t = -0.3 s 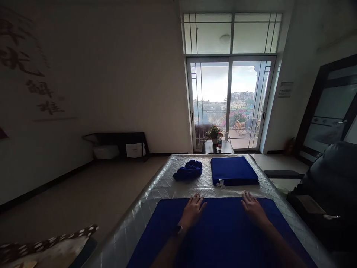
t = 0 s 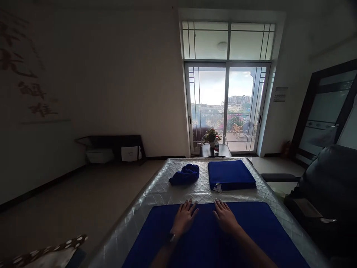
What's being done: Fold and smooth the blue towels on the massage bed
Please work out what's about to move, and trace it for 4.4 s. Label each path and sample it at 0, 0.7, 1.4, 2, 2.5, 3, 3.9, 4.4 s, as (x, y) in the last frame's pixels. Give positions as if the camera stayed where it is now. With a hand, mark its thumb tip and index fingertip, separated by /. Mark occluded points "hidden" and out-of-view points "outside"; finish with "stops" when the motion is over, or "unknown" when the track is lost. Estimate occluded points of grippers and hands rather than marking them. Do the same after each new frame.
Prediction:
left hand: (198, 211)/(198, 202) (211, 215)/(210, 205) (164, 211)/(159, 204) (214, 214)/(215, 204) unknown
right hand: (213, 212)/(214, 202) (219, 213)/(218, 203) (258, 205)/(257, 198) (212, 217)/(209, 205) unknown

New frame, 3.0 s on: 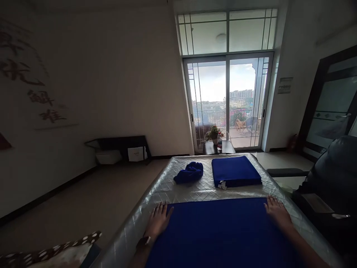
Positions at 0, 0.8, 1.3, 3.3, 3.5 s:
left hand: (172, 210)/(166, 203) (221, 213)/(218, 203) (166, 212)/(165, 205) (167, 212)/(160, 206) (181, 207)/(176, 201)
right hand: (266, 205)/(264, 197) (217, 213)/(216, 202) (265, 209)/(263, 201) unknown

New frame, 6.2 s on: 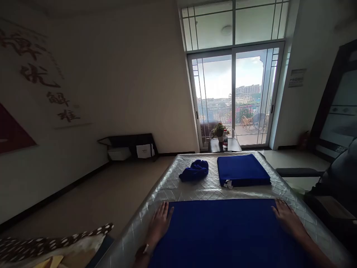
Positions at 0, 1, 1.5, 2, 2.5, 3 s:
left hand: (176, 210)/(174, 202) (225, 220)/(221, 207) (171, 216)/(166, 207) (206, 213)/(203, 203) (226, 213)/(222, 201) (175, 212)/(170, 203)

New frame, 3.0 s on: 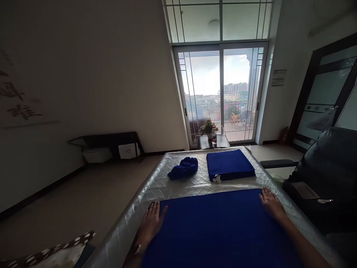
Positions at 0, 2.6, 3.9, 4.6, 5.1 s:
left hand: (163, 211)/(158, 203) (198, 224)/(194, 210) (200, 207)/(197, 198) (164, 209)/(160, 201) (190, 204)/(187, 196)
right hand: (263, 196)/(263, 189) (237, 222)/(234, 209) (220, 205)/(220, 195) unknown

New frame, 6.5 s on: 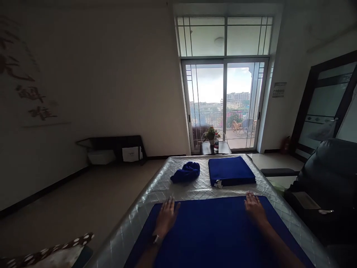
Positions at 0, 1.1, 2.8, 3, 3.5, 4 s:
left hand: (180, 204)/(176, 199) (156, 211)/(156, 202) (182, 205)/(181, 199) (207, 208)/(206, 201) (195, 209)/(192, 201) (162, 208)/(160, 203)
right hand: (246, 202)/(243, 196) (260, 202)/(261, 196) (237, 204)/(235, 195) (218, 207)/(217, 198) (230, 206)/(230, 197) (262, 202)/(261, 195)

